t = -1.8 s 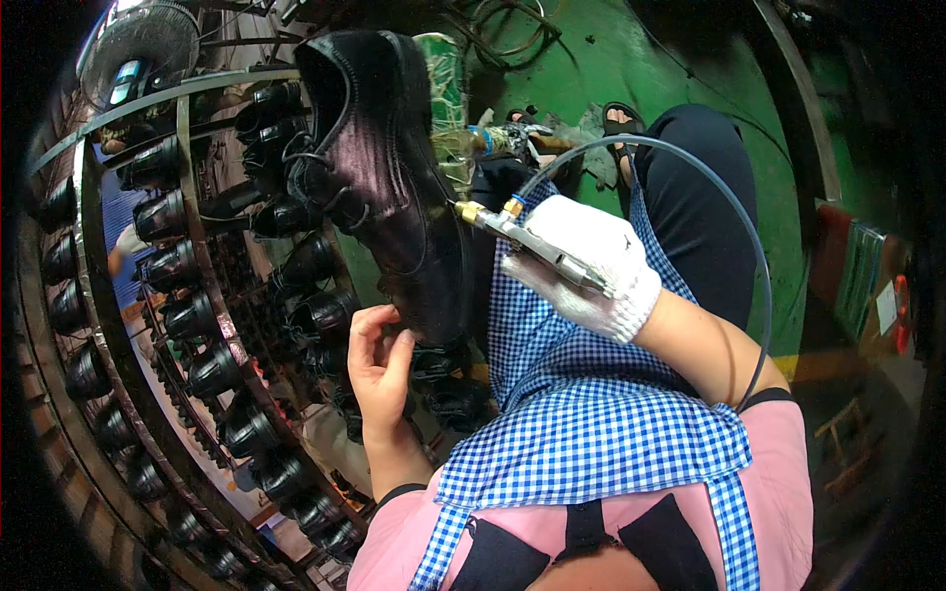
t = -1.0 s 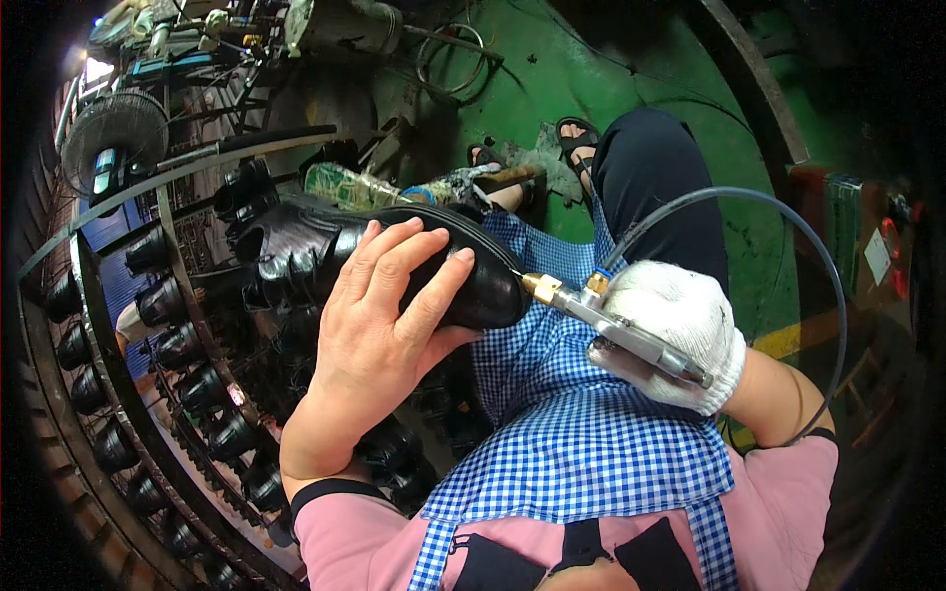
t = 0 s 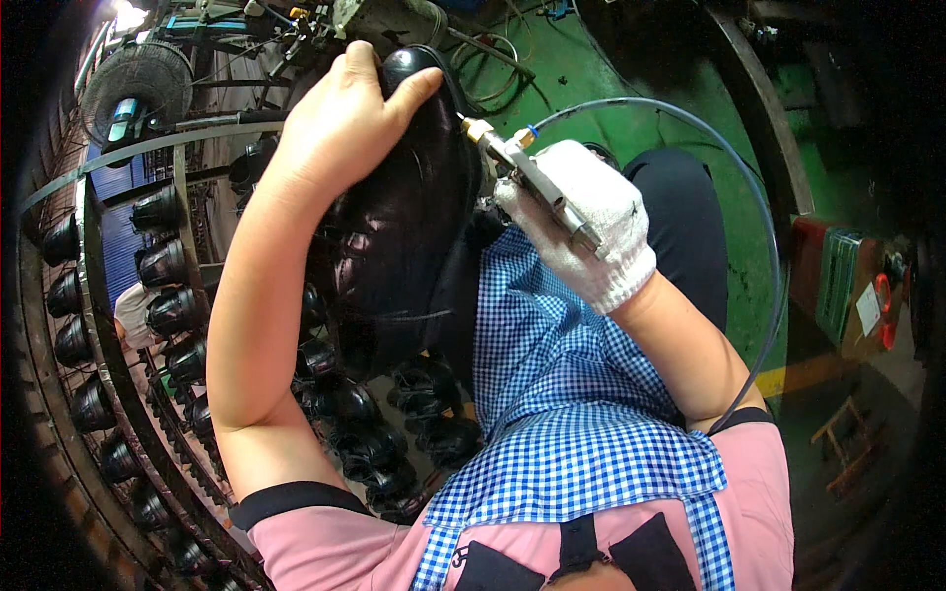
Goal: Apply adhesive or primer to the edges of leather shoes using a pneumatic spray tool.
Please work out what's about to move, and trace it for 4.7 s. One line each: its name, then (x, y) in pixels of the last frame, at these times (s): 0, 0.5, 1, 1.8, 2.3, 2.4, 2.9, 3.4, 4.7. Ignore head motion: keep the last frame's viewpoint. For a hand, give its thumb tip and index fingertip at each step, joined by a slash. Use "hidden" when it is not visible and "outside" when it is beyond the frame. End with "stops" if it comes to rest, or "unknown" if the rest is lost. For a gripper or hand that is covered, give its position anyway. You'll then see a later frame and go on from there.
pneumatic spray gun with hose: (529, 177) (510, 265) (576, 244) (549, 155) (561, 147) (565, 148) (560, 155) (602, 151) (554, 167)
black leather shoe: (402, 207) (391, 211) (390, 212) (427, 316) (402, 275) (409, 279) (392, 283) (418, 265) (393, 284)
tape-wrapped swivel shoe stand: (447, 152) (462, 147) (435, 169) (383, 217) stops
left hand: (433, 78)/(365, 71) (389, 67)/(326, 76) (291, 105)/(292, 107) (423, 353)/(426, 349) (398, 298)/(411, 301) (400, 304)/(412, 305) (391, 296)/(368, 302) (391, 290)/(383, 281) (429, 274)/(418, 278)
right hand: (515, 195)/(518, 173) (496, 280)/(501, 264) (561, 258)/(564, 236) (542, 182)/(521, 139) (559, 171)/(546, 125) (564, 176)/(545, 131) (549, 183)/(549, 133) (582, 178)/(558, 131) (555, 199)/(554, 154)

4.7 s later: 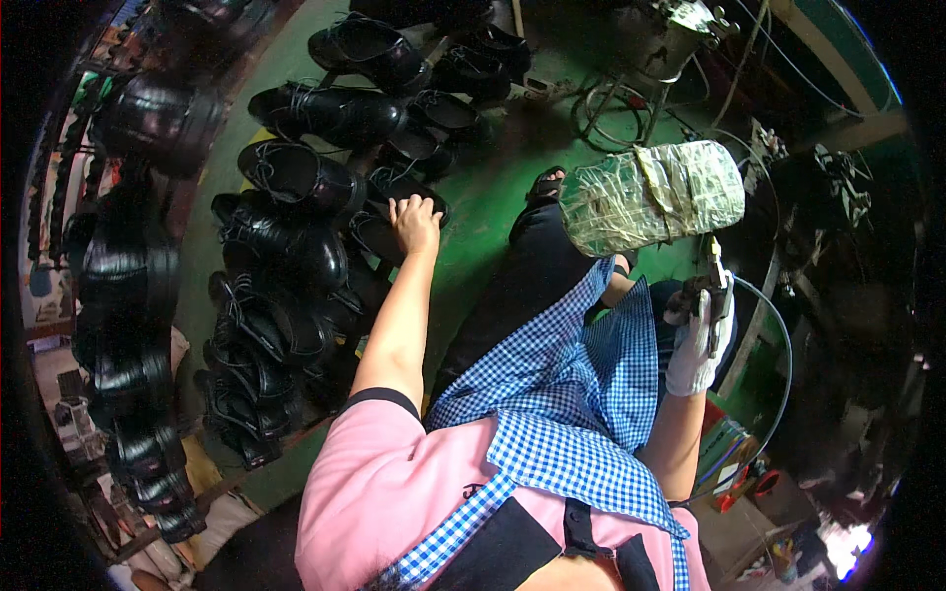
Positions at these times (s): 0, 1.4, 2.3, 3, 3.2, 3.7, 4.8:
pneumatic spray gun with hose: (714, 278) (697, 252) (678, 306) (673, 305) (668, 328) (688, 356) (665, 291)
black leather shoe: (375, 236) (589, 160) (639, 174) (629, 167) (639, 176) (685, 216) (549, 161)
tape-wrapped swivel shoe stand: (652, 198) (652, 198) (683, 221) (680, 220) (688, 226) (727, 243) (654, 177)
left hand: (440, 215)/(430, 209) (543, 315)/(536, 291) (572, 292)/(626, 300) (572, 293)/(624, 302) (591, 297)/(641, 304) (672, 288)/(716, 281) (522, 166)/(509, 135)
right hand: (705, 293)/(713, 270) (690, 245)/(682, 214) (672, 310)/(663, 292) (663, 309)/(664, 286) (658, 331)/(660, 316) (677, 357)/(682, 350) (654, 285)/(664, 279)

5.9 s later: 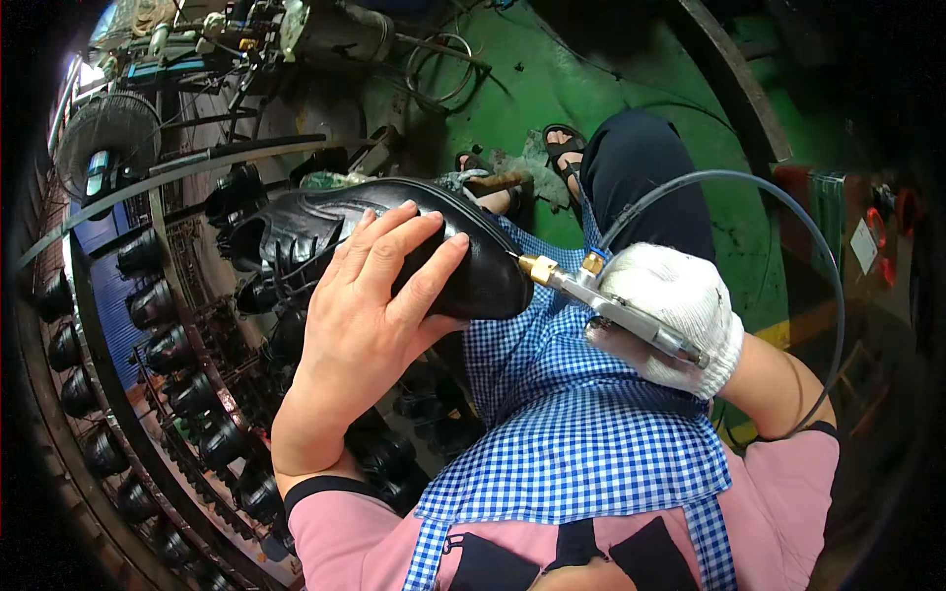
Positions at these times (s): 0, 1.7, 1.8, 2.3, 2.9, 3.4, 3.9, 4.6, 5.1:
pneumatic spray gun with hose: (613, 309) (452, 304) (472, 240) (485, 180) (467, 146) (497, 118) (490, 130) (488, 178) (484, 208)
black leather shoe: (387, 248) (330, 231) (331, 234) (336, 246) (402, 377) (399, 325) (366, 376) stops
black leather shoe: hidden hidden hidden hidden hidden hidden (440, 378) (296, 239) (330, 218)
tape-wrapped swivel shoe stand: (337, 182) (387, 216) (375, 222) (375, 222) (375, 222) (375, 222) (375, 222) (375, 222) hidden
left hand: (443, 327)/(465, 244) (301, 111)/(267, 124) (275, 113)/(261, 124) (320, 316)/(319, 319) (430, 374)/(441, 381) (426, 327)/(414, 346) (437, 384)/(437, 383) (395, 332)/(372, 332) (408, 354)/(396, 328)
right hand: (584, 329)/(590, 304) (435, 315)/(442, 293) (464, 270)/(466, 246) (467, 211)/(469, 185) (460, 167)/(446, 122) (505, 153)/(488, 101) (468, 139)/(453, 104) (470, 206)/(484, 182) (479, 229)/(484, 204)

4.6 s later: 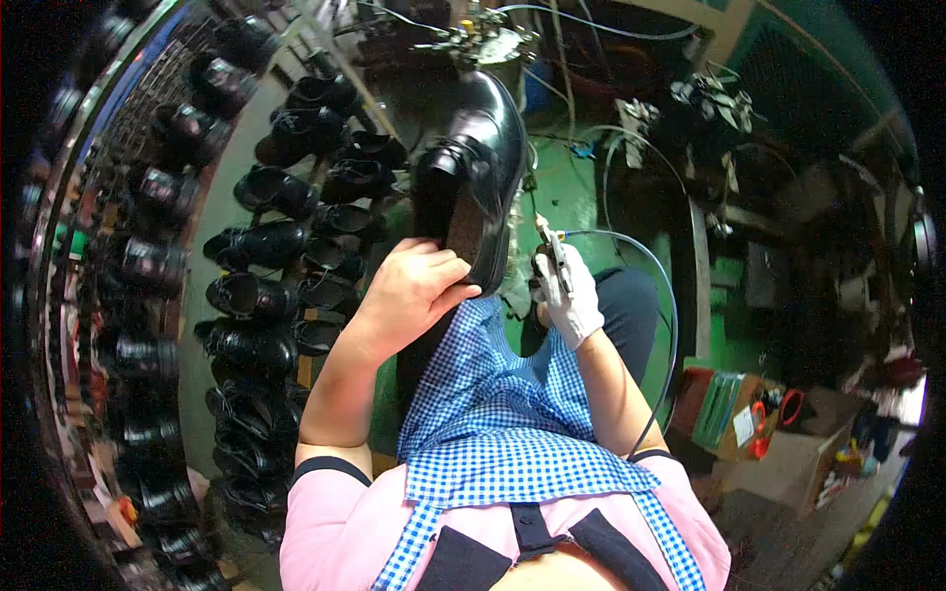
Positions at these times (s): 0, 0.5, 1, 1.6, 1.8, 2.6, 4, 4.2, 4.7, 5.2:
pneumatic spray gun with hose: (554, 254) (524, 273) (572, 294) (557, 289) (562, 301) (605, 278) (516, 306) (538, 324) (602, 358) (634, 297)
black leather shoe: (473, 180) (490, 193) (493, 197) (498, 202) (503, 202) (543, 217) (427, 209) (440, 225) (496, 248) (565, 223)
tape-wrapped swivel shoe stand: (516, 222) hidden hidden hidden hidden hidden (479, 209) (481, 216) (521, 208) hidden
left hand: (475, 295)/(454, 283) (456, 321)/(489, 290) (448, 323)/(485, 309) (456, 317)/(491, 303) (460, 313)/(497, 300) (554, 210)/(577, 181) (368, 311)/(362, 277) (395, 338)/(404, 296) (495, 323)/(550, 290) (574, 249)/(592, 198)
right hand: (534, 262)/(545, 256) (517, 282)/(521, 270) (556, 300)/(548, 282) (541, 292)/(537, 277) (544, 307)/(544, 299) (586, 280)/(590, 272) (499, 314)/(510, 307) (518, 332)/(524, 325) (584, 368)/(592, 353) (611, 296)/(622, 289)

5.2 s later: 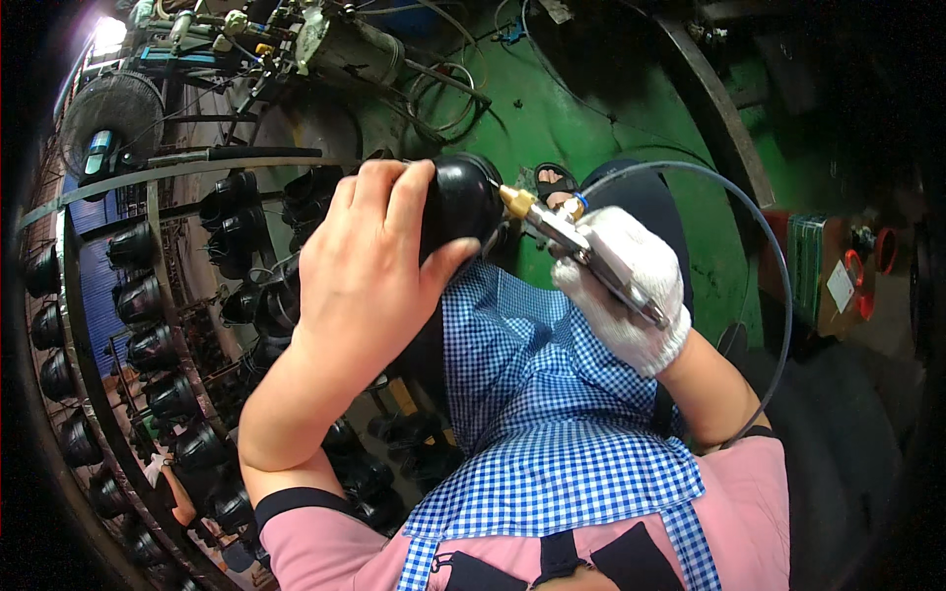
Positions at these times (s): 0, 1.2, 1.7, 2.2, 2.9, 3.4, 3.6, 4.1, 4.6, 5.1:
pneumatic spray gun with hose: (587, 254) (479, 313) (541, 269) outside (528, 157) (503, 194) (537, 178) (465, 188) (486, 202) (508, 164)
black leather shoe: (436, 207) (358, 241) (357, 222) (291, 370) (392, 442) (381, 428) (378, 424) (378, 424) hidden hidden
black leather shoe: hidden hidden hidden hidden hidden hidden hidden (419, 444) (326, 244) (310, 252)
left hand: (459, 241)/(428, 166) (348, 108)/(295, 111) (264, 115)/(261, 118) (328, 354)/(321, 336) (443, 419)/(449, 417) (419, 398)/(418, 403) (441, 399)/(434, 409) (410, 451)/(408, 443) (381, 378)/(355, 350) (180, 41)/(187, 40)
right hand: (548, 274)/(561, 253) (461, 329)/(465, 312) (527, 285)/(525, 269) outside (537, 180)/(512, 147) (518, 198)/(516, 158) (523, 193)/(516, 161) (454, 194)/(444, 148) (472, 228)/(458, 178) (498, 173)/(494, 148)

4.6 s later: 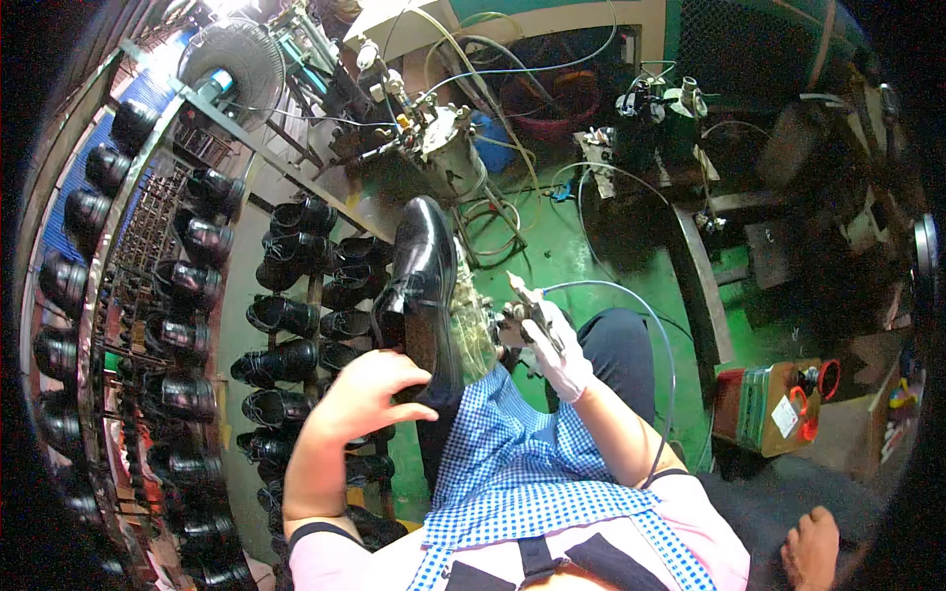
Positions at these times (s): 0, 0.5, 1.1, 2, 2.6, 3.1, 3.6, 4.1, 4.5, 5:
pneumatic spray gun with hose: (535, 313) (546, 296) (555, 293) (517, 326) (523, 351) (528, 363) (513, 368) (519, 383) (553, 398) (574, 351)
black leather shoe: (421, 295) (412, 294) (412, 294) (412, 294) (427, 305) (429, 317) (429, 315) (435, 314) (453, 317) (493, 313)
tape-wrapped swivel shoe stand: (471, 322) (471, 322) (471, 322) (471, 322) (469, 286) (465, 287) (463, 286) (467, 289) (474, 283) hidden
left hand: (427, 407)/(414, 378) (344, 63)/(346, 67) (339, 62)/(350, 60) (414, 391)/(391, 348) (418, 414)/(415, 392) (415, 422)/(427, 398) (417, 423)/(424, 398) (420, 423)/(443, 406) (454, 398)/(476, 373) (506, 312)/(522, 284)
right hand: (521, 327)/(520, 292) (539, 300)/(538, 283) (551, 292)/(541, 284) (498, 336)/(501, 318) (510, 357)/(513, 336) (515, 372)/(513, 363) (501, 381)/(494, 361) (503, 394)/(507, 385) (535, 411)/(541, 401) (553, 361)/(560, 349)

